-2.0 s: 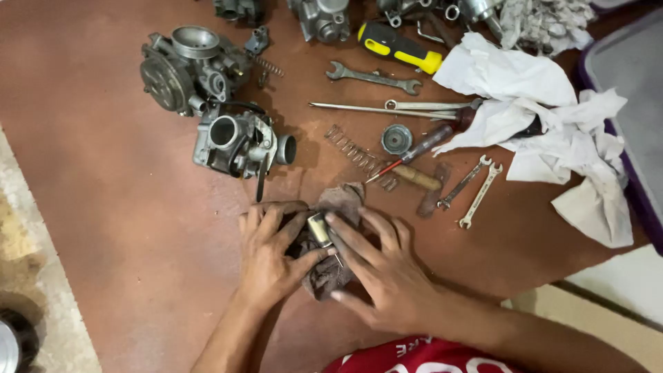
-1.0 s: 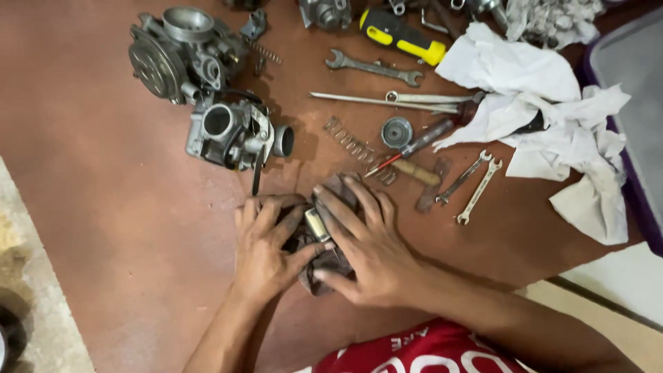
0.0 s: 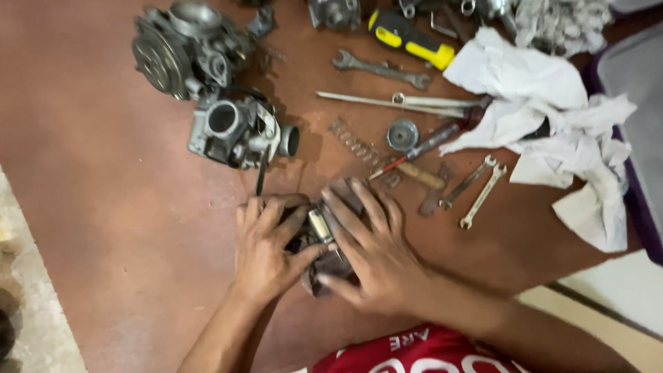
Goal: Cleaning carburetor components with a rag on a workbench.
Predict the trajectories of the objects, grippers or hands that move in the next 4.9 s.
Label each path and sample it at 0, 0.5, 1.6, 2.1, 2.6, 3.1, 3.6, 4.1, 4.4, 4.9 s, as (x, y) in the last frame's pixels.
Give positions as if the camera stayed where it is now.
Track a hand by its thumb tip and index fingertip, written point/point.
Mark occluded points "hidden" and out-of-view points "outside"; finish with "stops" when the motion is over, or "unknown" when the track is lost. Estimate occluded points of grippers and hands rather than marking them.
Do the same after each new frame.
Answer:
right hand: (322, 278)/(325, 207) (320, 287)/(321, 214) (318, 274)/(321, 203) (323, 279)/(326, 206) (323, 285)/(323, 212) (321, 282)/(326, 219) (317, 279)/(322, 214) (322, 285)/(330, 220) (318, 277)/(319, 211) (322, 275)/(326, 207)

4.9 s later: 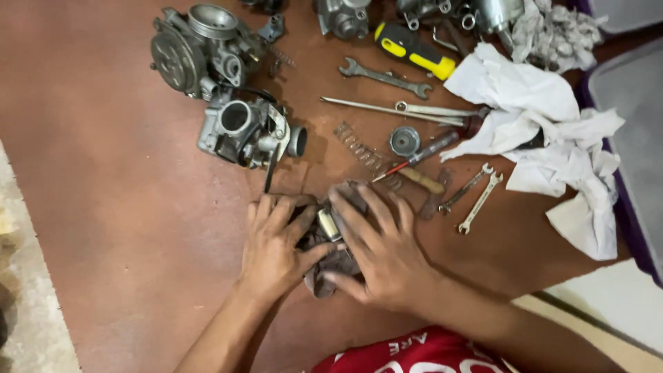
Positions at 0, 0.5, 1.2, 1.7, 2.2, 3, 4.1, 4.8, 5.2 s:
left hand: (333, 247)/(318, 209) (332, 248)/(316, 210) (334, 247)/(318, 207) (333, 244)/(318, 206) (326, 247)/(323, 205) (320, 249)/(328, 202) (318, 244)/(323, 201) (314, 240)/(318, 199) (315, 239)/(319, 203)
right hand: (325, 275)/(331, 208) (327, 276)/(330, 205) (325, 281)/(330, 217) (348, 256)/(341, 202) (349, 226)/(342, 205) (366, 211)/(355, 199) (353, 221)/(345, 207) (338, 223)/(336, 216) (341, 228)/(339, 225)

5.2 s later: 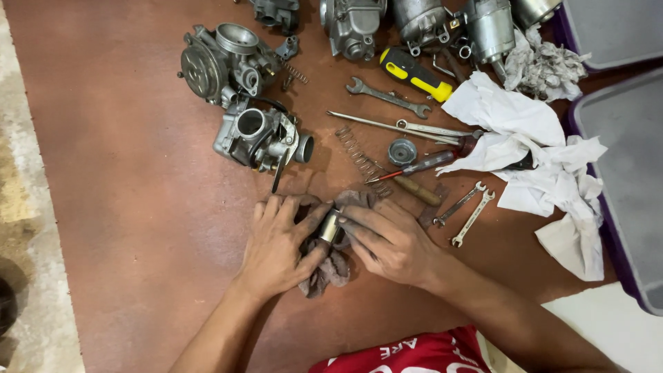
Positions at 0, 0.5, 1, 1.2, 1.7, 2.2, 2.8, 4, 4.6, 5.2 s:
left hand: (321, 243)/(326, 209) (322, 243)/(327, 210) (321, 246)/(325, 213) (323, 245)/(327, 212) (328, 248)/(330, 211) (328, 247)/(331, 212) (328, 247)/(332, 211) (344, 255)/(317, 218) (342, 258)/(323, 222) (348, 257)/(323, 223)
right hand: (347, 229)/(345, 226) (343, 247)/(340, 243) (346, 237)/(342, 229) (349, 239)/(345, 227) (347, 229)/(344, 221) (353, 240)/(347, 232) (352, 233)/(347, 221) (346, 227)/(343, 227) (345, 243)/(337, 238) (341, 237)/(333, 228)

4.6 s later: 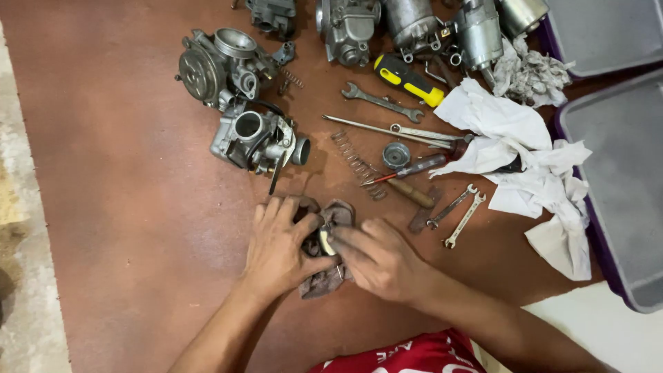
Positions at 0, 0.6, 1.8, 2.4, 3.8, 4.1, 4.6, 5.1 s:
left hand: (335, 262)/(315, 227) (340, 261)/(316, 227) (345, 261)/(320, 227) (350, 261)/(321, 225) (352, 257)/(316, 224) (343, 241)/(318, 217) stops
right hand: (339, 246)/(331, 242) (335, 240)/(326, 232) (334, 232)/(324, 232) (347, 243)/(333, 238) (343, 252)/(332, 239) (337, 264)/(329, 232) (330, 268)/(327, 230) (326, 266)/(328, 227)

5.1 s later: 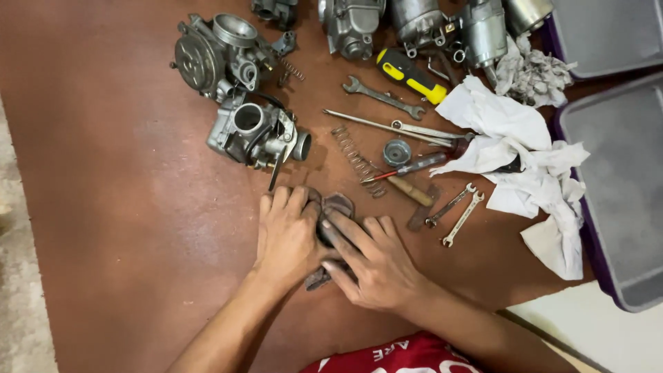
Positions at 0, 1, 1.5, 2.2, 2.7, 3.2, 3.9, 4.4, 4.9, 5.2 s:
left hand: (335, 239)/(317, 209) (343, 250)/(324, 216) (339, 246)/(329, 214) (340, 243)/(323, 210) (337, 245)/(323, 213) (337, 246)/(324, 215) (336, 242)/(323, 216) (338, 251)/(318, 222) (335, 244)/(322, 216) (335, 246)/(323, 214)
right hand: (324, 261)/(327, 222) (352, 245)/(344, 225) (336, 266)/(332, 219) (332, 273)/(336, 223) (335, 276)/(338, 226) (339, 271)/(338, 221) (334, 268)/(329, 219) (329, 259)/(323, 214) (332, 267)/(326, 218) (332, 267)/(325, 219)

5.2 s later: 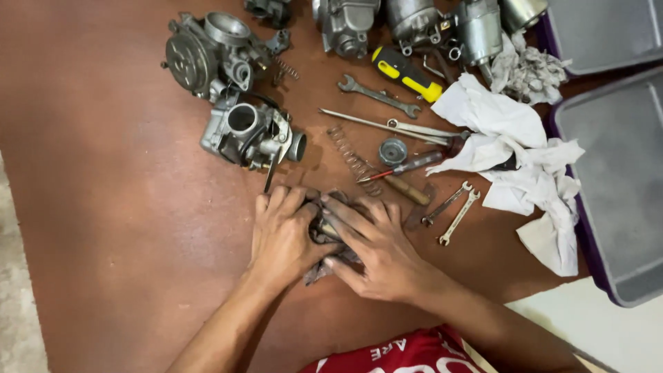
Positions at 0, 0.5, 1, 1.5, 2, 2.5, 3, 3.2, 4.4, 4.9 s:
metal throttle slide with needle: (330, 228) (333, 226) (333, 228) (334, 226) (332, 232) (328, 230) (323, 234) (324, 233) (323, 238) (324, 240)
dirty gray-brown rag: (329, 243) (329, 245) (327, 249) (329, 249) (325, 254) (320, 255) (318, 257) (318, 258) (316, 260) (318, 264)
left hand: (334, 240)/(322, 209) (339, 247)/(323, 215) (322, 246)/(334, 200) (327, 249)/(334, 207) (319, 248)/(339, 204) (318, 249)/(323, 202) (312, 257)/(319, 215) (317, 254)/(320, 218) (316, 252)/(320, 224) (317, 257)/(322, 226)
right hand: (331, 262)/(324, 214) (352, 251)/(341, 221) (360, 246)/(349, 228) (354, 233)/(350, 222) (354, 234)/(353, 224) (353, 231)/(349, 223) (340, 233)/(338, 227) (341, 233)/(337, 228) (337, 258)/(328, 248) (341, 234)/(333, 239)

